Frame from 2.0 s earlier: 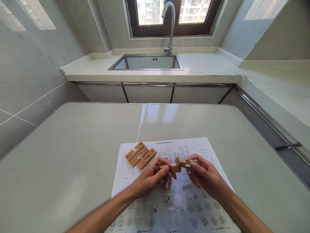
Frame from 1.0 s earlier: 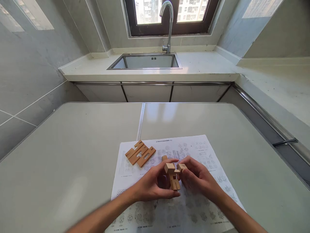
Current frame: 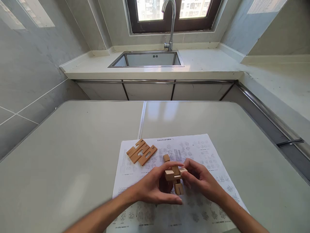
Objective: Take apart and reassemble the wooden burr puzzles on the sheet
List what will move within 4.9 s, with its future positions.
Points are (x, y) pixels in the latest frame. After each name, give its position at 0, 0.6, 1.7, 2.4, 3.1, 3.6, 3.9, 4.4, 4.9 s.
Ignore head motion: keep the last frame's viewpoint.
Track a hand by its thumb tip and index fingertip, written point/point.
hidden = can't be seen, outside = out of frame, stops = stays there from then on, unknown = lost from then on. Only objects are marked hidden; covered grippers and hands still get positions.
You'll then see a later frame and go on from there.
light wooden block burr puzzle: (176, 177) (173, 181) (176, 182) (176, 182) (176, 179) (161, 156) (165, 160) (173, 173) (176, 180)
light wooden key stick: (167, 159) (167, 159) (167, 159) (167, 159) (167, 159) (167, 159) (172, 168) (183, 180) (181, 181)
left hand: (182, 201)/(184, 165) (175, 176)/(178, 175) (185, 212)/(183, 173) (184, 205)/(182, 173) (185, 203)/(181, 170) (171, 164)/(165, 148) (176, 174)/(168, 151) (180, 192)/(177, 162) (183, 200)/(182, 168)
right hand: (180, 171)/(185, 177) (178, 178)/(184, 183) (179, 174)/(183, 180) (179, 175)/(182, 181) (182, 170)/(181, 177) (175, 180)/(168, 169) (177, 177)/(173, 171) (186, 181)/(182, 166) (183, 182)/(182, 169)

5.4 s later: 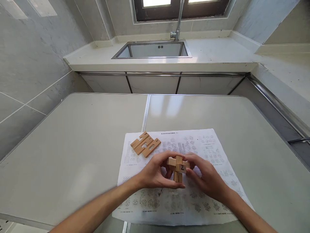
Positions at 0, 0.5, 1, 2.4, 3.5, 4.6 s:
light wooden block burr puzzle: (178, 168) (178, 174) (191, 148) (211, 136) stops
light wooden key stick: (182, 168) (183, 174) (194, 146) (211, 138) stops
flat brown notched wooden slat: (139, 140) (139, 140) (139, 140) (139, 140) (149, 139) (155, 142)
flat brown notched wooden slat: (144, 145) (144, 145) (144, 145) (144, 145) (151, 150) (160, 155)
flat brown wooden slat with oval slot: (152, 147) (152, 147) (152, 147) (152, 147) (158, 152) (173, 160)
left hand: (187, 192)/(185, 158) (187, 198)/(188, 162) (182, 173)/(178, 145) (179, 172)/(183, 171) (149, 144)/(145, 147) (153, 146)/(150, 144)
right hand: (185, 169)/(181, 163) (184, 168)/(188, 183) (195, 148)/(192, 163) (196, 145)/(197, 152) (193, 145)/(195, 153) (176, 172)/(174, 163)

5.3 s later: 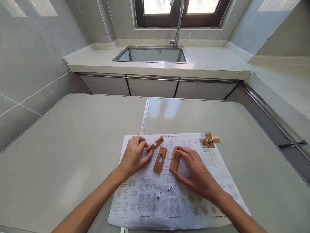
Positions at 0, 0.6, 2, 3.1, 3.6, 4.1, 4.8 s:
flat brown notched wooden slat: (155, 144) (162, 148) (172, 165) (172, 166) (173, 169) (173, 168) (177, 173)
flat brown wooden slat with oval slot: (175, 160) (181, 156) (186, 162) (186, 164) (181, 168) (180, 168) (171, 174)
left hand: (151, 150)/(148, 151) (154, 149)/(151, 159) (164, 162)/(161, 171) (165, 164)/(162, 172) (167, 165)/(163, 173) (167, 165)/(162, 173) (169, 169)/(168, 178)
right hand: (176, 170)/(174, 151) (184, 166)/(181, 149) (192, 179)/(183, 151) (191, 184)/(182, 156) (186, 188)/(179, 155) (184, 187)/(178, 154) (173, 192)/(172, 157)

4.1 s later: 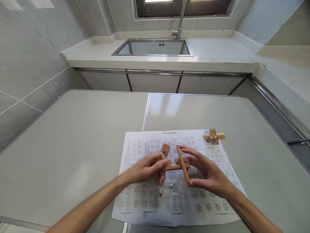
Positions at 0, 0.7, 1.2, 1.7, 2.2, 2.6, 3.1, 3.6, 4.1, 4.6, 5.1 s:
flat brown notched wooden slat: (175, 165) (180, 169) (180, 170) (178, 167) (165, 144) (178, 167) (176, 159) (178, 165) (181, 173) (181, 174) (181, 181)
flat brown notched wooden slat: (164, 153) (164, 153) (164, 153) (164, 153) (164, 153) (171, 171) (178, 168) (187, 154) (193, 151) (191, 150) (189, 156)
flat brown wooden slat with oval slot: (183, 164) (173, 171) (173, 171) (171, 168) (159, 148) (171, 170) (170, 162) (171, 165) (172, 172) (173, 173) (174, 177)
left hand: (169, 162)/(165, 169) (171, 166)/(171, 174) (170, 165)/(170, 174) (168, 162)/(168, 170) (157, 145)/(159, 154) (169, 163)/(171, 171) (167, 158)/(169, 166) (169, 162)/(168, 170) (170, 168)/(167, 173) (170, 168)/(168, 174) (171, 174)/(170, 179)
right hand: (187, 183)/(181, 151) (175, 188)/(175, 153) (175, 188)/(175, 153) (176, 187)/(179, 151) (177, 176)/(170, 163) (174, 179)/(170, 157) (176, 176)/(173, 159) (183, 166)/(185, 146) (193, 154)/(190, 140) (198, 146)/(188, 145) (199, 151)/(188, 151)

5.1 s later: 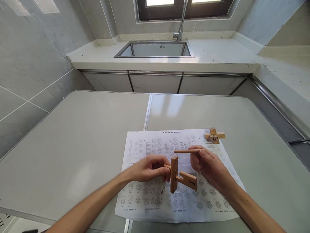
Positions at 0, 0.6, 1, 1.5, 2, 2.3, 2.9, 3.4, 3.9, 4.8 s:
flat brown notched wooden slat: (182, 177) (184, 180) (185, 183) (185, 187) (186, 190) (186, 188) (180, 187) (180, 173) (201, 136) (203, 136)
flat brown notched wooden slat: (188, 151) (191, 152) (186, 174) (186, 179) (184, 184) (181, 184) (175, 189) (176, 169) (200, 135) (203, 136)
flat brown wooden slat with oval slot: (174, 174) (176, 176) (177, 185) (176, 187) (178, 188) (178, 184) (181, 183) (183, 167) (201, 138) (202, 136)
left hand: (171, 171)/(171, 176) (174, 175)/(173, 179) (175, 180)/(175, 181) (176, 183)/(177, 183) (176, 185)/(178, 184) (175, 179)/(177, 179) (172, 170)/(170, 172) (166, 152)/(168, 155) stops
right hand: (199, 149)/(189, 149) (196, 150)/(190, 151) (191, 159)/(184, 163) (188, 162)/(182, 164) (184, 165)/(180, 168) (182, 170)/(178, 174) (180, 176)/(178, 180) (187, 169)/(181, 174) (203, 143)/(203, 144) (195, 151)/(193, 153)

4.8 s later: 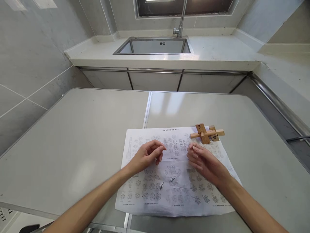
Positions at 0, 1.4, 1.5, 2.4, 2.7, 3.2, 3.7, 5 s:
right hand: (193, 148)/(192, 150) (189, 146)/(189, 150) (189, 146)/(189, 150) (188, 144)/(187, 148) stops

